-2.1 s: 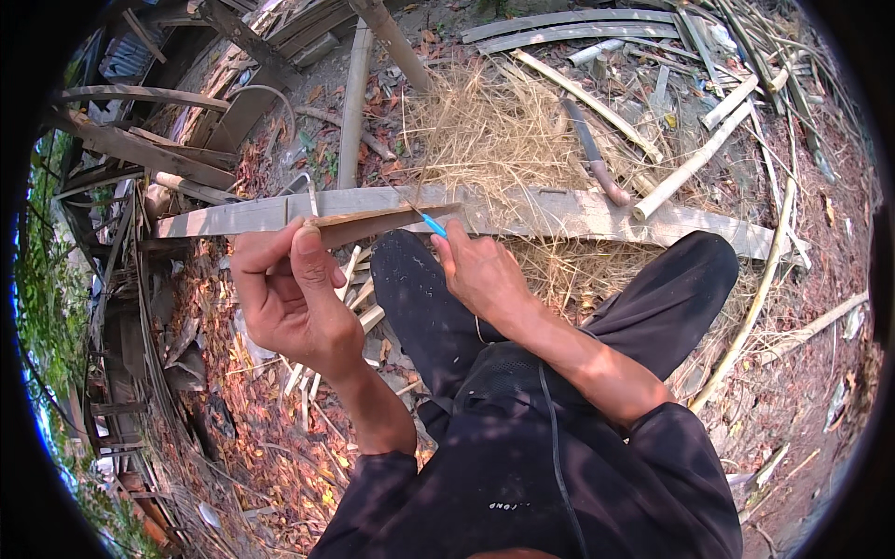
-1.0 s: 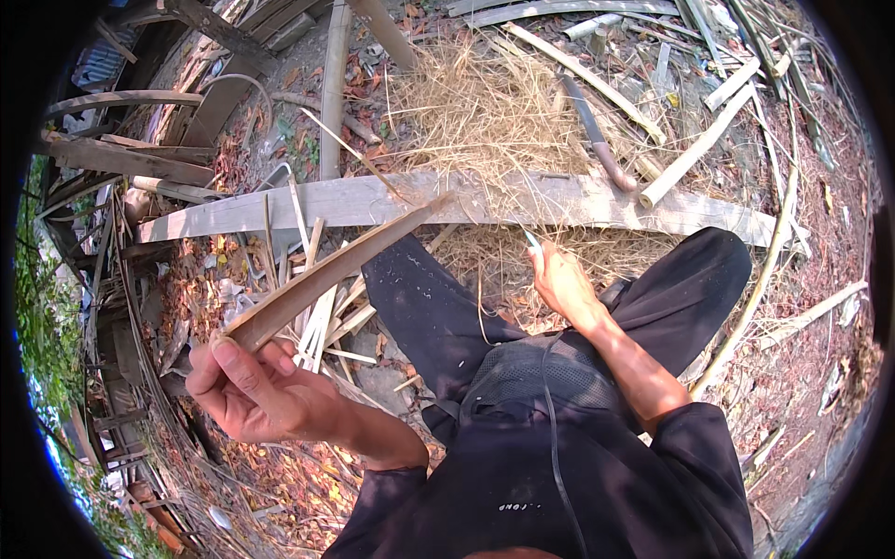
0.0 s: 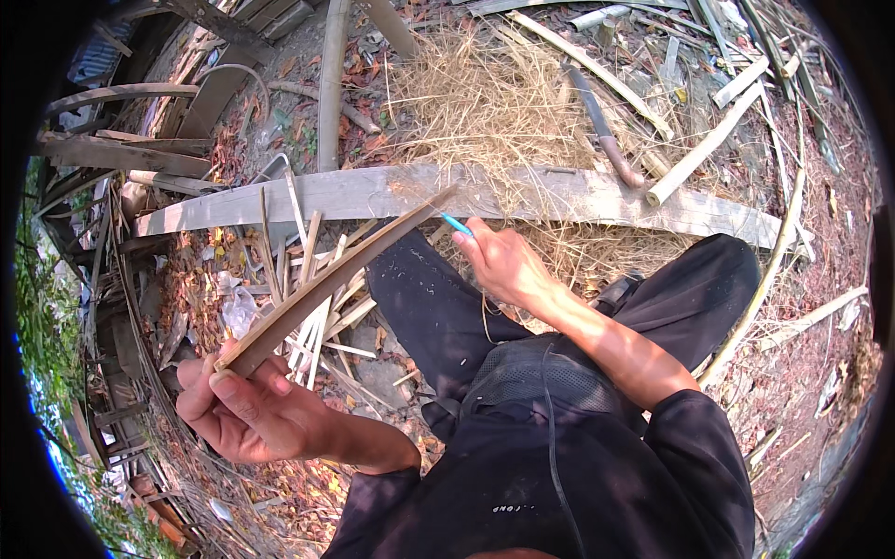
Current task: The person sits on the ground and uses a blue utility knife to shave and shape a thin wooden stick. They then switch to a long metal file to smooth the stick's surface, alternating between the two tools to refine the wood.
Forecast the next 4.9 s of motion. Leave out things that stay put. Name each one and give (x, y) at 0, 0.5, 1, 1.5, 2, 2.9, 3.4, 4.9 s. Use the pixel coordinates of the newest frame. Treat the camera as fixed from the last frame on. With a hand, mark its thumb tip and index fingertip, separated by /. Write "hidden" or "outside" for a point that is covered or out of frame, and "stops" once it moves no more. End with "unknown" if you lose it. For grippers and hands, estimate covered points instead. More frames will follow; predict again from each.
thin flat bamboo stick: (338, 273) (346, 276) (349, 276) (349, 271) (349, 275) (374, 293) (382, 302) (411, 299)
blue utility knife: (454, 224) (485, 216) (486, 214) (483, 204) (478, 214) (463, 217) (450, 228) (463, 219)
left hand: (209, 385)/(218, 373) (217, 402)/(221, 385) (215, 416)/(219, 391) (202, 402)/(209, 380) (218, 413)/(219, 389) (275, 461)/(252, 440) (299, 475)/(278, 456) (350, 487)/(325, 471)
right hand: (464, 236)/(479, 240) (488, 230)/(502, 233) (491, 227)/(503, 227) (480, 215)/(491, 212) (481, 228)/(493, 232) (470, 222)/(478, 235) (471, 227)/(479, 237) (476, 230)/(490, 238)

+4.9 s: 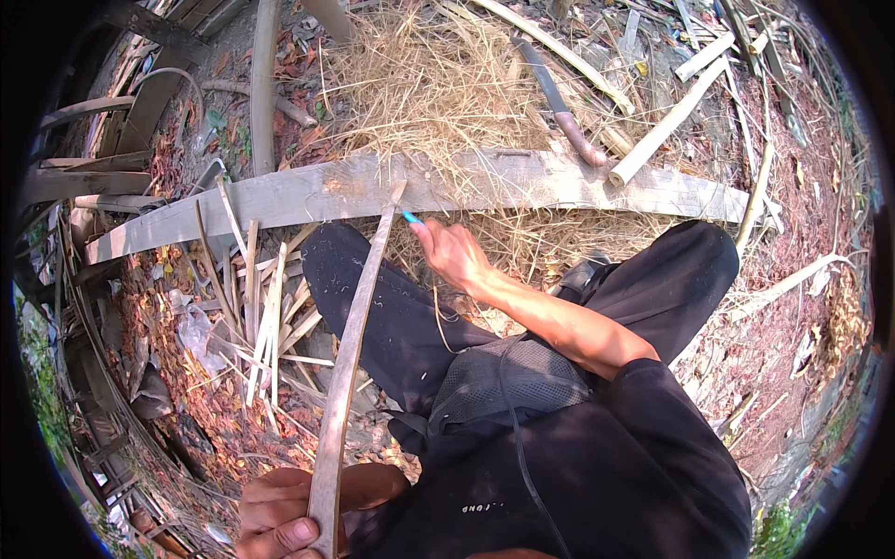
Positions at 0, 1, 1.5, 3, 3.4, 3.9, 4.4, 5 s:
thin flat bamboo stick: (352, 335) (314, 347) (291, 345) (292, 422) (322, 414) (274, 413) (295, 411) (296, 390)
blue utility knife: (410, 217) (414, 199) (431, 203) (335, 404) (454, 255) (399, 376) (363, 371) (375, 347)
left hand: (327, 549)/(298, 538) (266, 543)/(243, 522) (230, 530)/(207, 508) (259, 508)/(233, 491) (289, 513)/(251, 497) (235, 506)/(203, 471) (240, 494)/(216, 475) (209, 488)/(188, 453)
right hand: (424, 228)/(441, 235) (420, 211)/(437, 225) (430, 215)/(454, 218) (388, 438)/(409, 419) (459, 273)/(476, 267) (437, 437)/(445, 402) (398, 395)/(428, 381) (417, 382)/(440, 350)

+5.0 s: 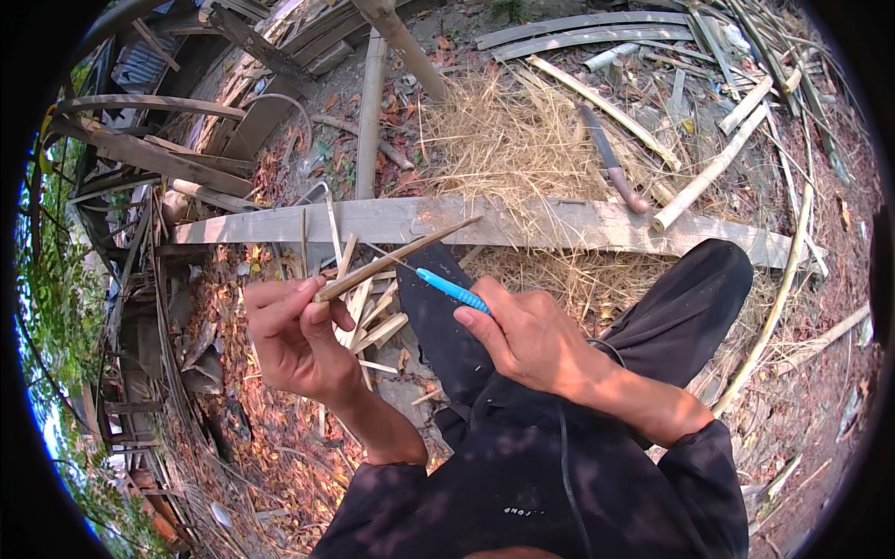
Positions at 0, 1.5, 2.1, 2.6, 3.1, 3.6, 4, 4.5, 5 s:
thin flat bamboo stick: (399, 256) (381, 256) (388, 253) (397, 251) (384, 251) (378, 265) (362, 275) (356, 279) (369, 271)
blue utility knife: (443, 285) (439, 287) (450, 267) (481, 246) (466, 237) (495, 245) (414, 277) (463, 262) (428, 266)
left hand: (311, 303)/(305, 285) (312, 329)/(297, 305) (306, 319)/(298, 297) (303, 311)/(298, 291) (280, 307)/(278, 295) (269, 329)/(270, 316) (272, 330)/(274, 337) (294, 315)/(288, 324) (295, 304)/(292, 314)
right hand: (467, 310)/(488, 302) (461, 309)/(483, 306) (468, 285)/(485, 286) (485, 265)/(500, 265) (480, 256)/(496, 254) (500, 255)/(514, 257) (432, 304)/(447, 300) (482, 284)/(499, 282) (448, 285)/(464, 285)

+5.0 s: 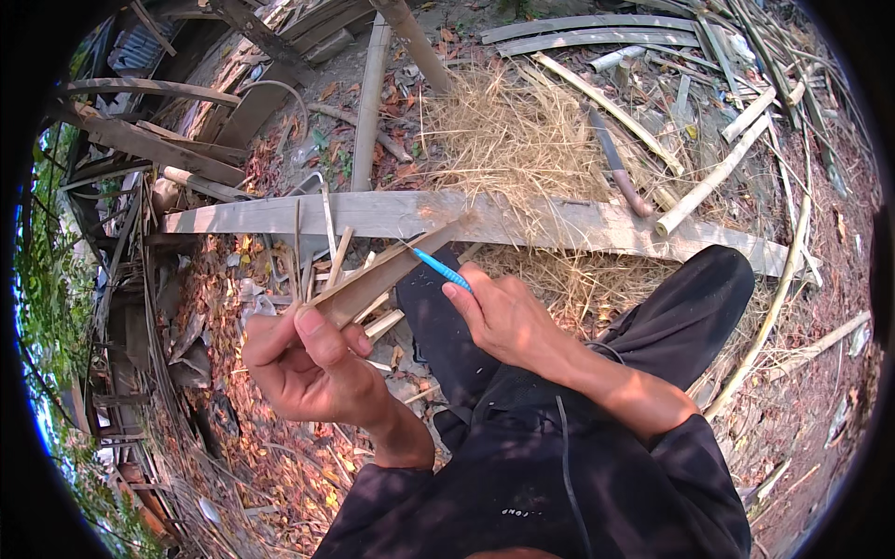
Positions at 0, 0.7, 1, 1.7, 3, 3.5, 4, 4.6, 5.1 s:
thin flat bamboo stick: (385, 274) (374, 267) (374, 274) (393, 268) (379, 263) (385, 255) stops
blue utility knife: (436, 266) (427, 277) (444, 281) (523, 253) (495, 230) (490, 224) (500, 226) (491, 232) (488, 221)
left hand: (301, 310)/(296, 321) (293, 320)/(288, 318) (301, 326)/(294, 323) (301, 314)/(295, 312) (277, 309)/(275, 306) (260, 320)/(261, 321) (247, 329)/(252, 324) (268, 334)/(263, 318) (249, 327)/(249, 315)
right hand: (457, 287)/(473, 286) (444, 308)/(467, 303) (457, 314)/(478, 307) (526, 261)/(539, 270) (499, 241)/(513, 250) (493, 238)/(508, 244) (497, 236)/(509, 252) (495, 248)/(509, 256) (495, 234)/(505, 244)

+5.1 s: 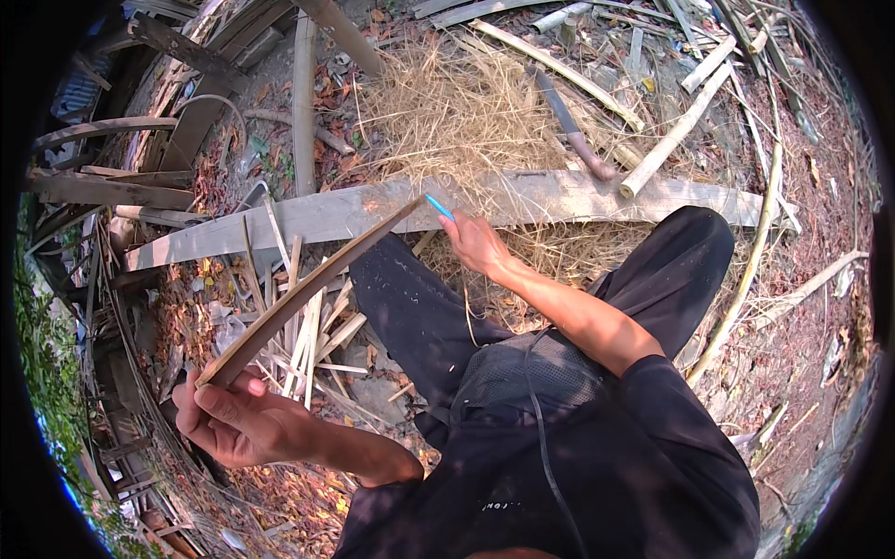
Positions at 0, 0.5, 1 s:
thin flat bamboo stick: (310, 285) (314, 277) (290, 311)
blue utility knife: (439, 207) (453, 209) (413, 213)
left hand: (196, 395)/(195, 379) (192, 385)/(196, 381) (225, 399)/(214, 372)
right hand: (448, 220)/(461, 228) (453, 222)/(471, 225) (427, 235)/(450, 247)

